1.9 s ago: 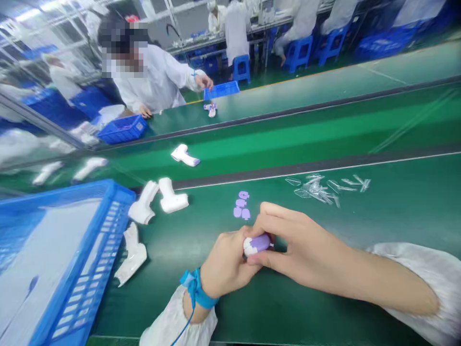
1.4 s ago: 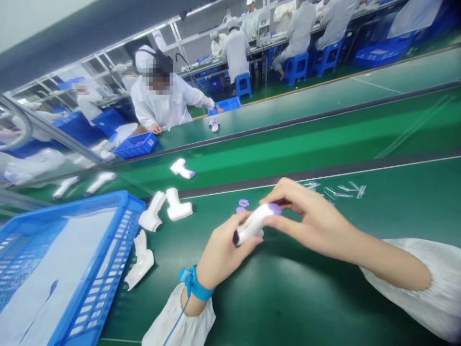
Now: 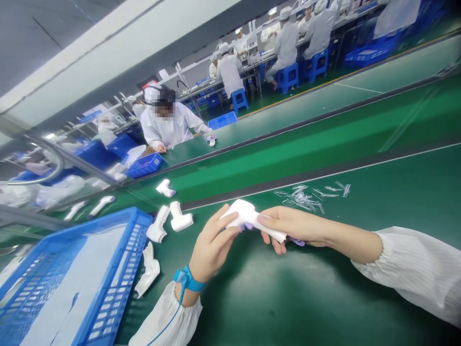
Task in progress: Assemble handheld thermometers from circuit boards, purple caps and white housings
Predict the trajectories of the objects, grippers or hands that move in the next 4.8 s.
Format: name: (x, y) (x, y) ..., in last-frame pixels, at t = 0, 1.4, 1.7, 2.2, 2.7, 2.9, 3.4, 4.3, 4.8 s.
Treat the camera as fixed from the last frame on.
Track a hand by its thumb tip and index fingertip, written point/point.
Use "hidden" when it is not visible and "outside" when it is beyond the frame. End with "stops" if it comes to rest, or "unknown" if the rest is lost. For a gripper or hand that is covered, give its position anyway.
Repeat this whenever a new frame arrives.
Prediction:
white and purple thermometer: (251, 217) (244, 154) (232, 165) stops
thermometer half with circuit board: hidden (205, 185) (205, 185) (235, 198) (233, 211) (266, 180) outside outside outside
thermometer half with circuit board: hidden (173, 206) (173, 206) (216, 243) (227, 233) (227, 233) (227, 232) (269, 220) (266, 228)
thermometer half with circuit board: hidden (184, 199) (184, 199) (194, 194) (206, 219) (205, 223) (207, 227) stops
left hand: (231, 233)/(242, 228) (218, 226)/(225, 226) (187, 206)/(190, 202) (208, 197)/(197, 193) (210, 228)/(203, 211) (212, 231)/(204, 217) (227, 233)/(224, 235) (263, 244)/(265, 230) (279, 257)/(279, 247)
right hand: (252, 216)/(260, 236) (253, 172)/(254, 165) (249, 181)/(250, 177) (234, 243)/(215, 223) (238, 219)/(224, 213) (281, 188)/(262, 180) outside (283, 235)/(275, 236) (281, 241)/(272, 231)

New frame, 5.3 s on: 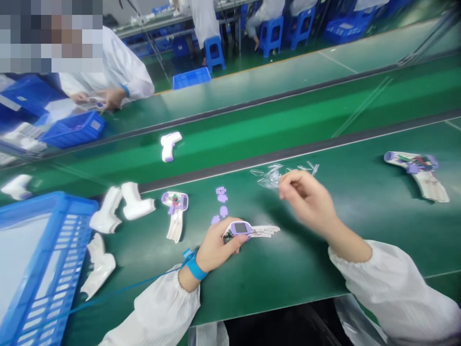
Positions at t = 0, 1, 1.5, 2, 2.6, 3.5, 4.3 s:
thermometer half with circuit board: (243, 231) (197, 271) (195, 262) (219, 250) (240, 226) (241, 246) (234, 255)
white housing shell: (135, 204) (133, 201) (112, 192) (233, 226) (242, 228) (240, 243) (239, 244)
left hand: (248, 236)/(247, 231) (218, 265)/(230, 249) (214, 248)/(224, 239) (215, 212)/(246, 221) (243, 231)/(243, 218) (253, 248)/(243, 219) (246, 254)/(245, 229)
right hand: (278, 187)/(278, 191) (144, 192)/(129, 197) (132, 191)/(133, 180) (249, 228)/(242, 213) (258, 232)/(245, 214) (254, 253)/(240, 223) (248, 250)/(241, 234)

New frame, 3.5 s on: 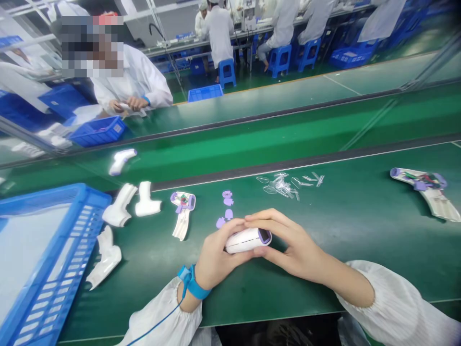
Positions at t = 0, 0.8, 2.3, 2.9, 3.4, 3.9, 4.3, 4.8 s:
thermometer half with circuit board: (249, 237) (247, 241) hidden hidden (227, 258) (198, 249) (219, 230) (231, 234)
white housing shell: (246, 243) (244, 244) hidden hidden (221, 265) (192, 252) (216, 237) (228, 241)
small purple cap: (229, 214) (229, 214) (229, 214) (229, 214) (229, 214) (241, 212) (246, 207) (241, 237)
right hand: (259, 253)/(247, 223) (253, 250)/(247, 234) unknown

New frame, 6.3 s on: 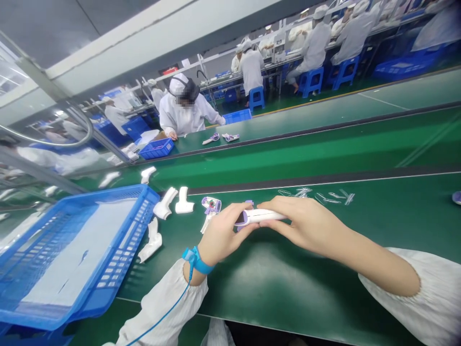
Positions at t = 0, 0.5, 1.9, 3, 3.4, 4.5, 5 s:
thermometer half with circuit board: (256, 217) (256, 215) (261, 227) (285, 243) hidden (243, 215) (298, 213)
white housing shell: (258, 220) (258, 217) (259, 223) (284, 247) hidden hidden (296, 210)
small purple cap: hidden hidden (292, 263) (281, 300) hidden hidden (257, 247)
left hand: (256, 225)/(255, 209) (250, 218)/(249, 206) (220, 215)/(231, 203) (244, 187)/(253, 162) unknown
right hand: (262, 222)/(257, 213) (257, 216)/(254, 211) (250, 226)/(248, 243) (257, 186)/(255, 158) unknown

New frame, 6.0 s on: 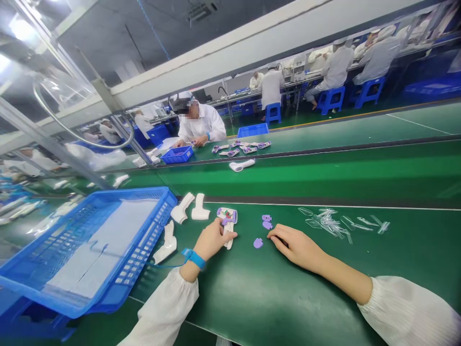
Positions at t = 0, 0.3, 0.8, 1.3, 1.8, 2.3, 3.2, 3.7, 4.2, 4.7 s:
thermometer half with circuit board: (228, 222) (246, 218) (277, 241) (274, 263) (273, 263) (274, 261) (275, 264) (280, 266) (284, 273) (268, 281)
left hand: (233, 229)/(224, 224) (257, 225)/(252, 226) (267, 248)/(270, 235) (285, 282)/(283, 270) (285, 281)/(281, 276) (284, 279)/(282, 271) (286, 283)/(283, 273) (283, 280)/(282, 274) (289, 280)/(289, 272) (275, 305)/(282, 288)
right hand: (272, 238)/(268, 241) (265, 253)/(259, 248) (304, 253)/(290, 248) (291, 263)/(281, 252) (287, 275)/(274, 259) (286, 272)/(280, 268) (289, 271)/(287, 272) (330, 223)/(333, 225) (299, 218)/(294, 215) (208, 205)/(195, 205)

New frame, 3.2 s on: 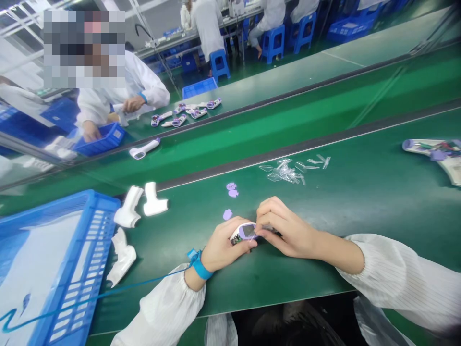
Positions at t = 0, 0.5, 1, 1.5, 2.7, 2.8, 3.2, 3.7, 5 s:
thermometer half with circuit board: (245, 233) (250, 231) (245, 241) (226, 260) (243, 225) (246, 220) (249, 209) (251, 206) (256, 211)
white housing shell: (153, 202) (153, 202) (153, 202) (153, 199) (249, 212) (250, 212) (248, 218) (253, 218) (255, 223)
left hand: (258, 241)/(255, 231) (256, 238)/(255, 232) (261, 238)/(260, 228) (252, 267)/(257, 245) (234, 193)/(255, 200) (243, 199)/(254, 199) (255, 215)/(250, 205) (257, 224)/(250, 207) (254, 233)/(251, 208)
right hand: (259, 231)/(258, 234) (288, 170)/(291, 171) (262, 174)/(257, 173) (165, 191)/(149, 196) (266, 214)/(257, 197) (268, 213)/(258, 196) (267, 218)/(255, 200) (270, 220)/(255, 197) (276, 228)/(264, 207)

